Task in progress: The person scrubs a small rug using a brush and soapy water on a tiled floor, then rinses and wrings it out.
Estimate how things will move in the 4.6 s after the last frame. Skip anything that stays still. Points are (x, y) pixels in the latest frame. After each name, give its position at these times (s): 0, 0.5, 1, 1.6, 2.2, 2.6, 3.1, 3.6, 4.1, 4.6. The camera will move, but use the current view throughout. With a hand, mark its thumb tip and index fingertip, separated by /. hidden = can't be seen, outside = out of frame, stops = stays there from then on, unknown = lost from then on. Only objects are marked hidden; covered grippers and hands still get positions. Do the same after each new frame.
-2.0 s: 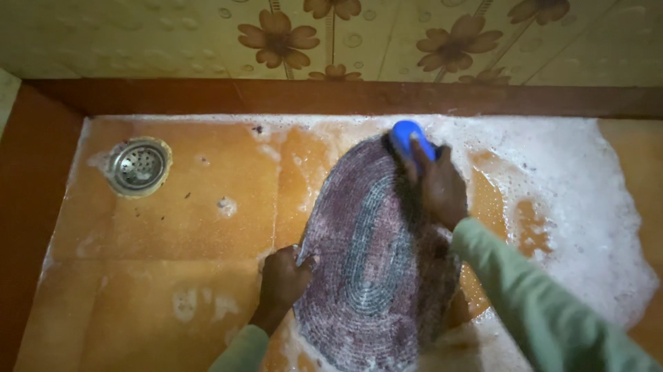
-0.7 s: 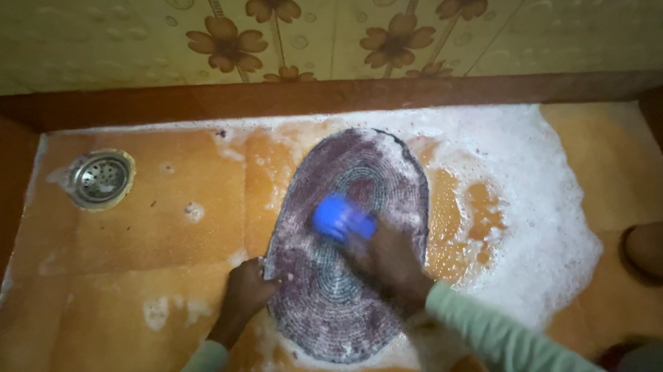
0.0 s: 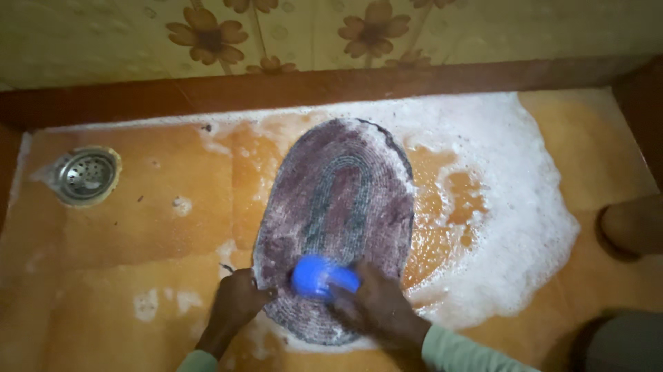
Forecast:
blue scrub brush: (325, 279) (379, 207) (433, 178) (423, 207) (447, 197) (364, 269) (433, 173) (420, 176) (393, 182) (366, 192)
left hand: (279, 290)/(265, 283) (277, 294)/(260, 291) (278, 295)/(259, 293) (280, 294)/(261, 290) (281, 292)/(267, 288) (279, 276)/(268, 267) (282, 277)/(268, 270) (276, 277)/(266, 275) (279, 287)/(265, 285) (295, 318)/(288, 311)
right hand: (346, 280)/(342, 262) (383, 231)/(386, 208) (422, 198)/(432, 178) (417, 233)/(421, 208) (439, 218)/(446, 193) (385, 296)/(374, 254) (428, 203)/(444, 182) (413, 206)/(419, 175) (398, 194)/(398, 189) (375, 213)/(370, 186)

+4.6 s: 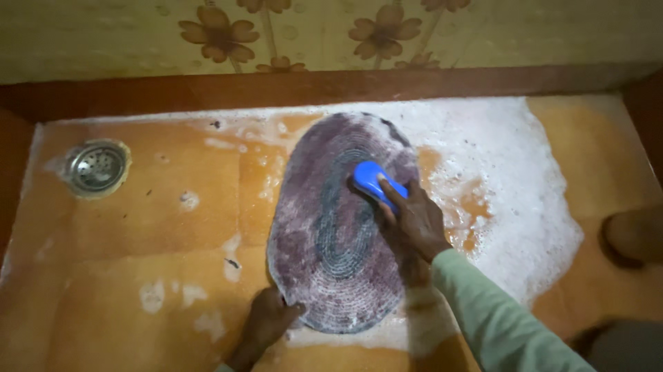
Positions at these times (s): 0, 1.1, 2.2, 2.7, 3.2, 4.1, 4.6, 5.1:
oval purple and grey braided rug: (344, 220) (386, 215) stops
blue scrub brush: (379, 186) (436, 233) (438, 236) (439, 236) (397, 200) (336, 185) (440, 149) (363, 179)
left hand: (302, 307)/(295, 300) (262, 194)/(268, 199) (240, 193)/(244, 181) (235, 200)/(240, 174) (295, 245)/(283, 244) (297, 237)/(286, 231) (296, 234)/(286, 231) (299, 246)/(289, 242)
right hand: (386, 207)/(383, 180) (431, 255)/(445, 221) (432, 258)/(448, 223) (433, 258)/(450, 225) (400, 222)/(408, 195) (344, 203)/(357, 188) (428, 163)/(440, 140) (364, 199)/(365, 181)

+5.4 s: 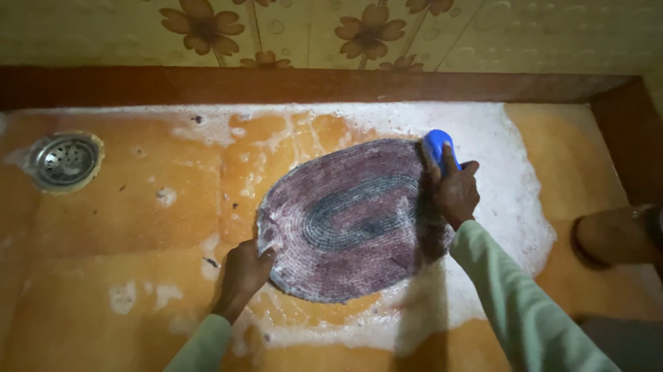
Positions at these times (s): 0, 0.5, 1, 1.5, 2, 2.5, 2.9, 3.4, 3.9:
oval purple and grey braided rug: (358, 217) (358, 219) (360, 217) (351, 221) (341, 227) stops
blue scrub brush: (441, 154) (337, 227) (422, 221) (380, 231) (318, 227) (313, 240) (232, 225) (310, 235) (211, 226)
left hand: (275, 251)/(267, 250) (277, 258)/(269, 251) (278, 258)/(273, 255) (260, 247)/(253, 235) (339, 241)/(319, 207) (320, 265)/(333, 236) (254, 242)/(242, 204) (316, 255)/(318, 219) (220, 229)/(206, 196)
right hand: (427, 168)/(444, 146) (345, 243)/(351, 216) (412, 237)/(431, 213) (380, 246)/(393, 224) (366, 232)/(371, 207) stops

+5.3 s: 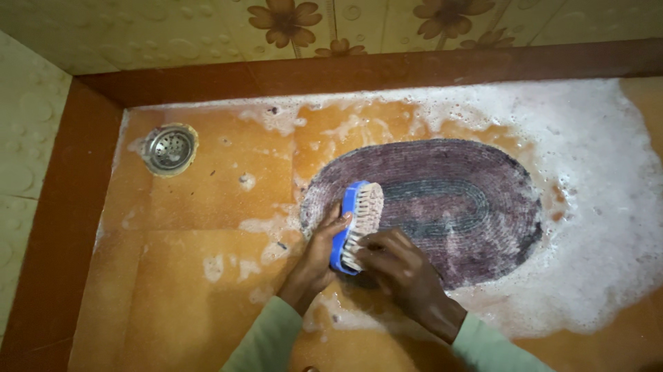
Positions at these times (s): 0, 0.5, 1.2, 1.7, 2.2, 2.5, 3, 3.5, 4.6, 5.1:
blue scrub brush: (356, 227) (358, 229) (362, 229) (371, 240) (376, 245) (380, 246) (376, 235) (409, 224) (428, 229) (428, 231)
left hand: (348, 219)/(354, 196) (347, 218)/(359, 198) (352, 217)/(368, 203) (370, 223)/(379, 209) (377, 228)/(384, 213) (376, 227)/(386, 216) (371, 222)/(372, 205) (361, 217)/(366, 220) (432, 251)/(399, 192) (416, 225)/(406, 206)
right hand: (366, 268)/(358, 254) (385, 240)/(389, 236) (417, 213)/(405, 197) (393, 223)/(394, 208) (398, 221)/(399, 213) (403, 217)/(402, 209) (429, 197)/(426, 197) (407, 220)/(408, 195) (444, 222)/(410, 216) (441, 225)/(415, 217)

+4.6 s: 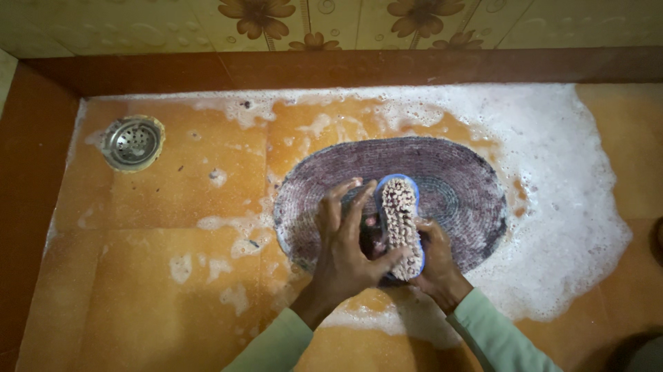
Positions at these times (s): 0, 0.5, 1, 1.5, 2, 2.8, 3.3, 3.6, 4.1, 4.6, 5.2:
blue scrub brush: (400, 227) (400, 230) (395, 233) (392, 234) (396, 232) (398, 232) (417, 221) (456, 175) (409, 173) (601, 164) (599, 169)
left hand: (403, 249)/(371, 191) (387, 224)/(378, 205) (387, 222)/(374, 213) (372, 220)/(369, 217) (377, 222)/(371, 213) (333, 188)/(327, 187) (222, 168)/(208, 153) (284, 209)/(266, 180) (298, 220)/(278, 196) stops
right hand: (415, 221)/(382, 214) (412, 223)/(387, 216) (404, 228)/(390, 204) (403, 229)/(387, 207) (405, 226)/(391, 205) (406, 226)/(390, 204) (428, 216)/(413, 208) (453, 186)/(477, 160) (417, 185)/(434, 165) (569, 170)/(595, 153) (367, 239)/(383, 198)

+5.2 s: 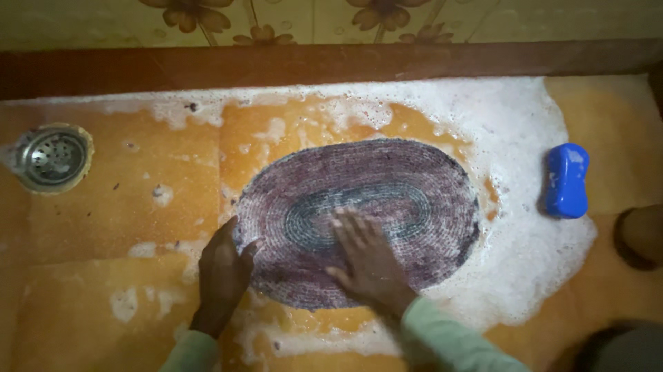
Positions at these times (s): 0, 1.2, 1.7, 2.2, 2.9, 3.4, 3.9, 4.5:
oval purple and grey braided rug: (355, 222) (352, 213) (352, 210) (357, 206) (361, 194) (358, 205) (356, 184) (353, 198)
left hand: (255, 243)/(232, 217) (243, 246)/(237, 221) (243, 243)/(235, 219) (245, 251)/(244, 226) (331, 222)/(301, 195) (319, 221)/(291, 192) (338, 222)/(323, 191) (328, 229)/(306, 218)
right hand: (332, 260)/(349, 213) (310, 235)/(310, 194) (322, 228)/(341, 185) (384, 224)/(408, 182) (401, 189)/(421, 157) (390, 206)/(407, 171) (367, 228)/(375, 192) (386, 210)/(399, 172)

